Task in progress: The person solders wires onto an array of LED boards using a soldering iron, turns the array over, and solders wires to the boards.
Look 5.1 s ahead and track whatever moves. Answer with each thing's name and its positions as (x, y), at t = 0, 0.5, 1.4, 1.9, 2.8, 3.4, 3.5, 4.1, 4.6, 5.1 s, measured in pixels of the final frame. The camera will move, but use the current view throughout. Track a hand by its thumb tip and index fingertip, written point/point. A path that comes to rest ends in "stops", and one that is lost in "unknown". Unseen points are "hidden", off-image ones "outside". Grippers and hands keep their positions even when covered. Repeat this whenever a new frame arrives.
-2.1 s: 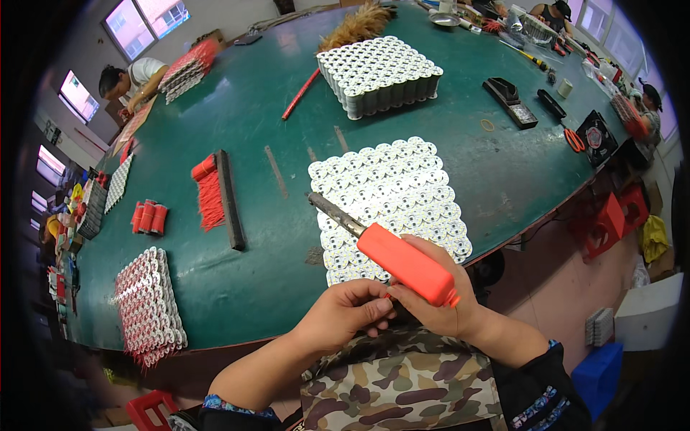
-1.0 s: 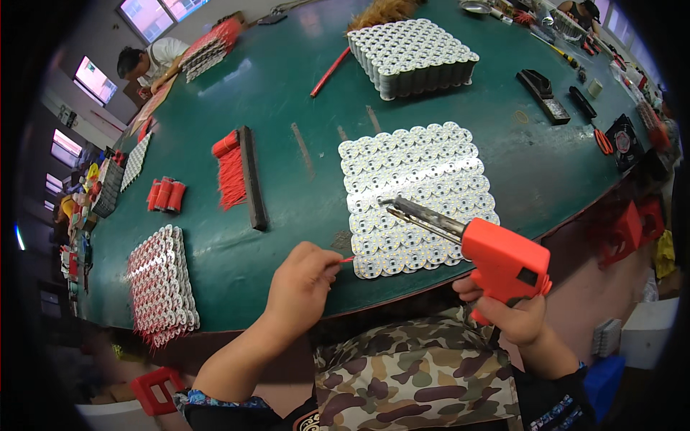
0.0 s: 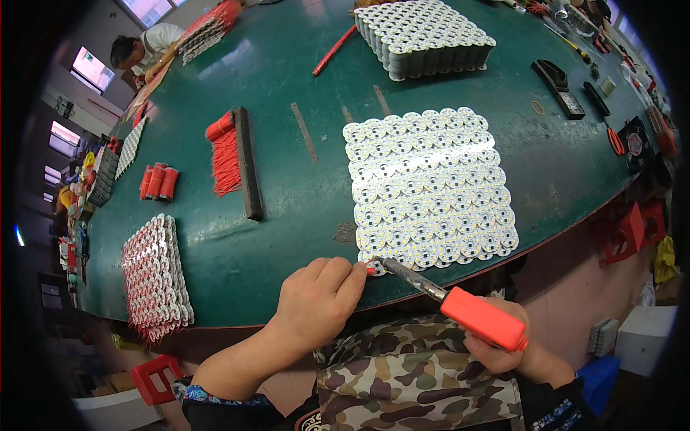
red soldering gun: (470, 311) (471, 316) (480, 316) (479, 316) (473, 320) (485, 315) (485, 314) (486, 310) (482, 313) (493, 307)
small bunch of red wires: (369, 270) (369, 270) (373, 275) (375, 274) (377, 274) (379, 274) (379, 275) (391, 266) stops
left hand: (350, 284)/(361, 267) (351, 284)/(362, 268) (358, 288)/(366, 275) (357, 285)/(367, 270) (363, 287)/(373, 274) (364, 287)/(372, 274) (362, 288)/(371, 276) (376, 277)/(389, 263) stops
right hand: (463, 342)/(467, 303) (464, 345)/(469, 306) (471, 345)/(480, 307) (469, 345)/(478, 308) (468, 348)/(477, 308) (475, 348)/(485, 309) (477, 347)/(485, 309) (477, 343)/(484, 305) (475, 342)/(482, 305) (481, 341)/(487, 306)

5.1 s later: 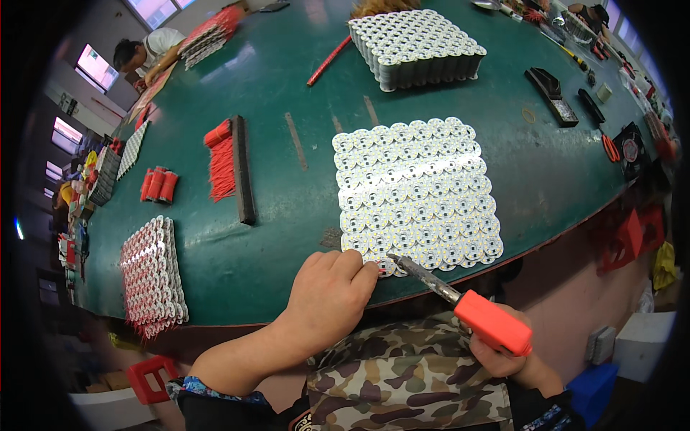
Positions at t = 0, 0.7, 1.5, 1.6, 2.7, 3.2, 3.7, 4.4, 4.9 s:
small bunch of red wires: (379, 270) (351, 228) (356, 226) (358, 227) (384, 278) stops
left hand: (361, 281)/(372, 268) (346, 240)/(352, 232) (353, 241)/(356, 236) (355, 242)/(358, 234) (365, 285)/(379, 274) stops
right hand: (467, 347)/(473, 312) (475, 341)/(480, 308) (476, 342)/(488, 305) (476, 342)/(487, 304) (477, 347)/(486, 315) (466, 350)/(478, 315) stops

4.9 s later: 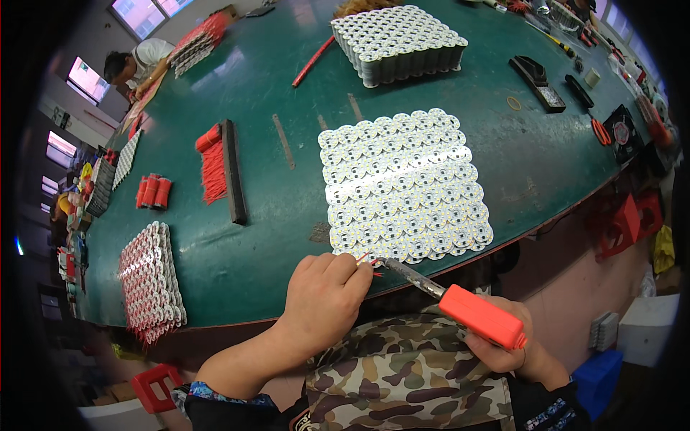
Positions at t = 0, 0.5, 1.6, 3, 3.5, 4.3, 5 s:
red soldering gun: (467, 309) (485, 302) (469, 309) (467, 304) (465, 304) (466, 305) (474, 303)
left hand: (359, 279)/(369, 267) (356, 279)/(366, 268) (353, 273)/(364, 264) (351, 275)/(363, 262) (350, 268)/(356, 260) (351, 274)/(360, 266) (349, 274)/(359, 265)

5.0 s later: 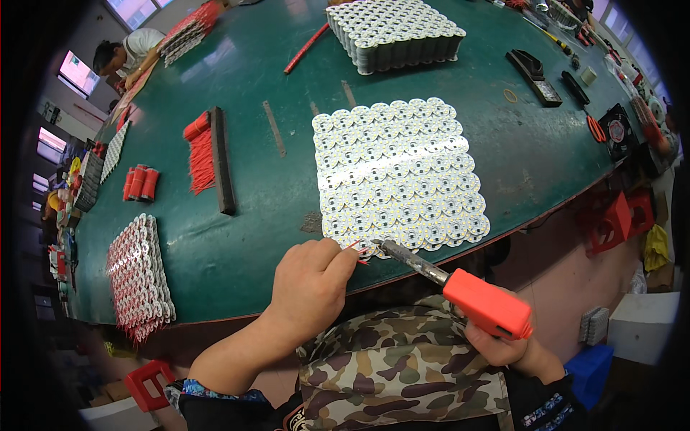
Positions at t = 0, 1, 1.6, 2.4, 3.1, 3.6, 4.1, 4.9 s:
red soldering gun: (472, 295) (463, 301) (484, 292) (478, 299) (489, 293) (473, 294) (471, 296) (492, 288)
small bunch of red wires: (360, 260) (366, 263) (368, 262) (363, 261) (376, 251) (378, 250) (378, 248) (363, 230)
left hand: (343, 265)/(353, 257) (353, 269)/(352, 263) (351, 270)/(357, 259) (343, 269)/(353, 257) (354, 257)/(369, 247) (360, 258)/(374, 244) (360, 258)/(372, 245) (352, 239)/(356, 222)
right hand: (465, 332)/(465, 302) (458, 333)/(464, 293) (470, 328)/(470, 306) (470, 335)/(470, 302) (476, 327)/(478, 301) (463, 326)/(474, 286) (464, 326)/(473, 287) (477, 323)/(481, 300)

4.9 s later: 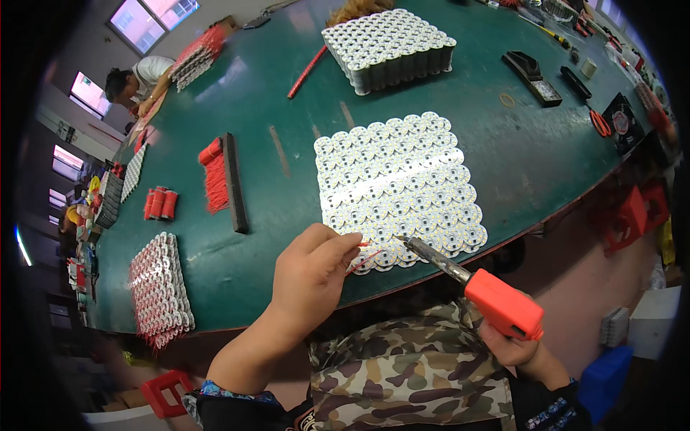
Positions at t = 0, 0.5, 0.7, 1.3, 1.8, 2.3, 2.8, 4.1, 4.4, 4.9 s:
red soldering gun: (491, 296) (487, 248) (459, 235) (488, 234) (494, 246) (508, 270) (481, 308) (476, 308) (476, 311) (511, 301)
small bunch of red wires: (361, 245) (411, 269) (435, 281) (428, 272) (397, 258) (384, 262) stops
left hand: (351, 254)/(353, 238) (408, 279)/(402, 277) (432, 295)/(428, 294) (420, 283)/(417, 288) (387, 269)/(390, 260) (367, 276)/(375, 262) (367, 277)/(381, 265) stops
right hand: (477, 332)/(479, 309) (480, 304)/(469, 267) (439, 288)/(453, 227) (453, 278)/(457, 241) (456, 293)/(464, 254) (501, 314)/(495, 267) (472, 339)/(479, 301) (468, 340)/(478, 302) (470, 343)/(475, 306) (492, 335)/(493, 317)

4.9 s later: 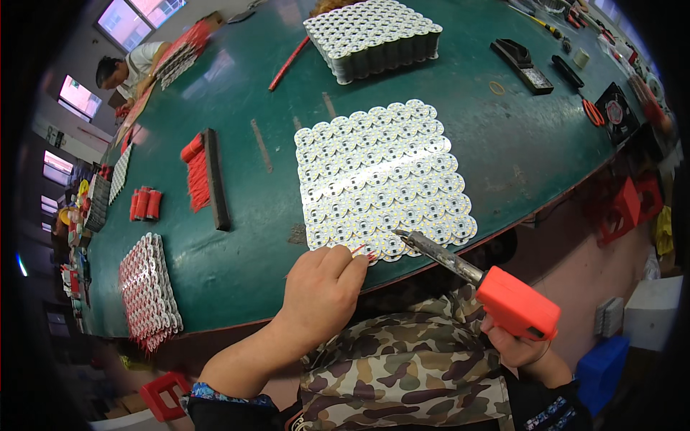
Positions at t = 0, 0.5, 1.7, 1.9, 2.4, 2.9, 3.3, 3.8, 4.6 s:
red soldering gun: (503, 295) (498, 292) (490, 297) (488, 296) (486, 302) (484, 304) (502, 304) (510, 294) (498, 282)
small bunch of red wires: (369, 256) (384, 247) (381, 244) (380, 244) (380, 246) (379, 245) (381, 246) (372, 252) (372, 252)
left hand: (355, 272)/(363, 263) (367, 263)/(378, 251) (366, 260)/(379, 247) (365, 260)/(378, 249) (374, 263)/(388, 253) (375, 263)/(387, 255) (376, 266)/(388, 255) (318, 248)/(326, 238) (203, 202)/(202, 200)
right hand: (485, 330)/(484, 312) (483, 325)/(483, 310) (478, 331)/(482, 301) (479, 331)/(482, 301) (477, 334)/(485, 292) (475, 334)/(486, 295) (493, 328)/(491, 318) (494, 329)/(494, 311) (493, 312)/(487, 289)

